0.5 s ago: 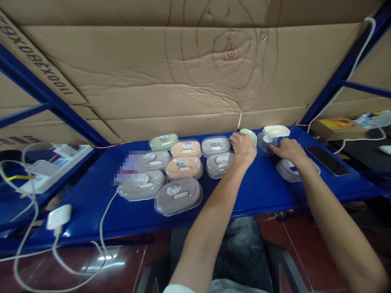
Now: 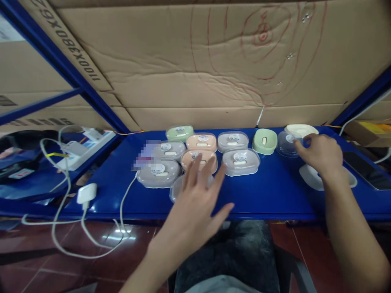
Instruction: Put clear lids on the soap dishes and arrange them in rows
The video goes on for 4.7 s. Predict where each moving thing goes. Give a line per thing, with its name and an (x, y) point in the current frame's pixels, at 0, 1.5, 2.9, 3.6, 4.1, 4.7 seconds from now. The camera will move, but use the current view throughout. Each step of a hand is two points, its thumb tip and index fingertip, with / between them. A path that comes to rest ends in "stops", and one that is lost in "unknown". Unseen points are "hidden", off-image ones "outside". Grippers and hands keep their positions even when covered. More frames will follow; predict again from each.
peach soap dish with clear lid: (201, 142) (201, 142) (205, 132) stops
peach soap dish with clear lid: (199, 160) (199, 160) (201, 145) (201, 140) stops
grey soap dish with clear lid: (186, 189) (197, 187) (199, 166) (195, 164) (204, 163) (204, 163)
left hand: (229, 201)/(230, 168) (201, 199)/(211, 181) (205, 174)/(213, 160) (218, 177)/(219, 154) (283, 150)/(276, 130) (273, 150)/(267, 138)
right hand: (293, 140)/(303, 142) (280, 142)/(283, 142) (257, 152)/(261, 139) (248, 152)/(249, 135) (280, 140)/(291, 137) (282, 148)/(294, 135)

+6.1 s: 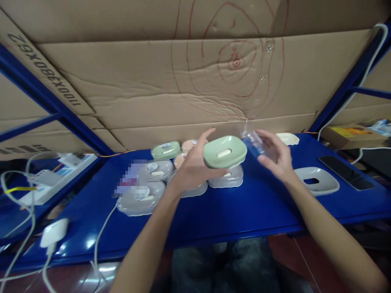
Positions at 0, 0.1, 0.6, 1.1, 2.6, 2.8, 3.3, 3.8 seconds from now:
green soap dish: (225, 152) (220, 164) (215, 171) (207, 177) (238, 135) (232, 137) (211, 144) (208, 142)
clear lid with sticker: (254, 144) (231, 159) (219, 168) (214, 173) (247, 131) (239, 134) (221, 142) (218, 142)
left hand: (229, 170)/(216, 130) (222, 181)/(214, 139) (224, 192)/(217, 157) (226, 194)/(222, 162) (212, 168)/(210, 152) (223, 187)/(224, 168) (225, 192)/(225, 169) (225, 190)/(225, 168)
right hand: (256, 157)/(254, 130) (240, 175)/(235, 146) (233, 193)/(224, 160) (233, 194)/(222, 163) (264, 130)/(260, 133) (255, 127)/(253, 132) (232, 135)/(236, 143) (256, 136)/(258, 136)

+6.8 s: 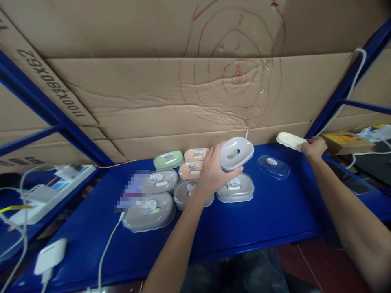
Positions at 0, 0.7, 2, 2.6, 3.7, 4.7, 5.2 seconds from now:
grey soap dish: (236, 153) (246, 158) (239, 157) (220, 150) (235, 164) (238, 158) (258, 153)
cream soap dish tray: (291, 142) (250, 170) (240, 168) (222, 163) hidden hidden hidden
clear lid with sticker: (273, 167) hidden hidden (271, 165) (236, 163) (238, 155) (258, 151)
left hand: (240, 168)/(228, 144) (247, 176)/(237, 147) (236, 158)/(230, 153) (211, 148)/(211, 142) (220, 150)/(227, 151) (237, 154)/(230, 147) (227, 156)/(228, 145)
right hand: (298, 139)/(303, 136) (256, 141)/(242, 146) (245, 155)/(243, 148) (262, 170)/(265, 159) (235, 174)/(230, 150) (247, 156)/(241, 149) (263, 141)/(266, 150)

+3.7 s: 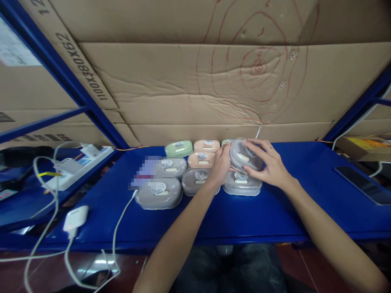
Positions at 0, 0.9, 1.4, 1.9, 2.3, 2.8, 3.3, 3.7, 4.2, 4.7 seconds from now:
green soap dish with clear lid: (179, 149) (179, 149) (179, 149) (179, 149) (180, 149) (194, 148) (201, 148) stops
peach soap dish with clear lid: (207, 146) (207, 146) (207, 146) (207, 146) (207, 146) (220, 146) (228, 146) stops
peach soap dish with clear lid: (202, 160) (202, 160) (202, 160) (202, 160) (202, 160) (224, 161) (234, 161) (234, 160) (232, 159) (231, 160)
grey soap dish with clear lid: (170, 168) (170, 168) (170, 168) (173, 169) (176, 169) (197, 169) (206, 165) (206, 165) (201, 164) (200, 163)
grey soap dish with clear lid: (159, 193) (159, 193) (159, 193) (159, 193) (159, 193) (193, 194) (203, 187) (200, 185) stops
grey soap dish with clear lid: (199, 181) (199, 181) (199, 181) (199, 181) (199, 181) (229, 182) (239, 181) stops
grey soap dish with clear lid: (237, 160) (237, 160) (237, 160) (237, 160) (237, 160) (256, 159) (265, 159) (264, 159) stops
grey soap dish with clear lid: (243, 183) (243, 183) (243, 183) (243, 183) (243, 183) (269, 181) (278, 181) stops
green soap dish: (227, 143) (227, 143) (227, 143) (227, 143) (227, 143) (247, 145) (255, 145) stops
clear lid with sticker: hidden hidden (235, 144) (235, 144) (235, 144) (247, 143) (254, 143) stops
grey soap dish: (246, 156) (249, 149) (269, 150) (262, 150) (260, 150) (272, 148) (282, 147) (287, 149) stops
clear lid with sticker: (247, 154) (250, 147) (269, 148) (262, 148) (260, 147) (272, 146) (282, 144) (287, 147) stops
left hand: (230, 141)/(238, 144) (249, 145)/(243, 138) (239, 145)/(241, 134) (184, 160)/(180, 148) (189, 156)/(186, 145) (211, 155)/(201, 145) (220, 148)/(209, 144) (216, 147)/(205, 140) (217, 152)/(208, 143) (219, 150)/(210, 142)
right hand: (244, 167)/(242, 142) (259, 149)/(253, 143) (276, 138)/(278, 148) (266, 141)/(268, 146) (257, 144)/(266, 141) (260, 141)/(279, 139) (269, 139)/(281, 137) (259, 148)/(266, 136) (244, 152)/(252, 142) (241, 151)/(248, 142)

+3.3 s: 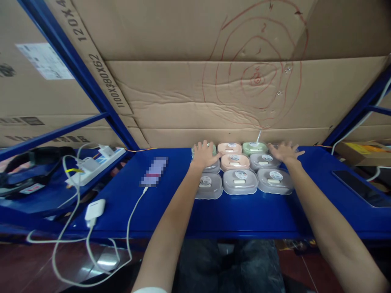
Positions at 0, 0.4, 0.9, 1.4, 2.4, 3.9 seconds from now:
grey soap dish with clear lid: (275, 181) (273, 181) (273, 181) (273, 181) (273, 181) (266, 180)
left hand: (222, 151)/(213, 146) (219, 149)/(209, 143) (219, 154)/(211, 146) (221, 153)/(213, 144) (219, 164)/(209, 151) (198, 197)/(199, 172)
right hand: (269, 143)/(281, 141) (259, 151)/(266, 140) (245, 154)/(253, 145) (243, 154)/(249, 145) (275, 153)/(280, 146) (268, 192)/(266, 171)

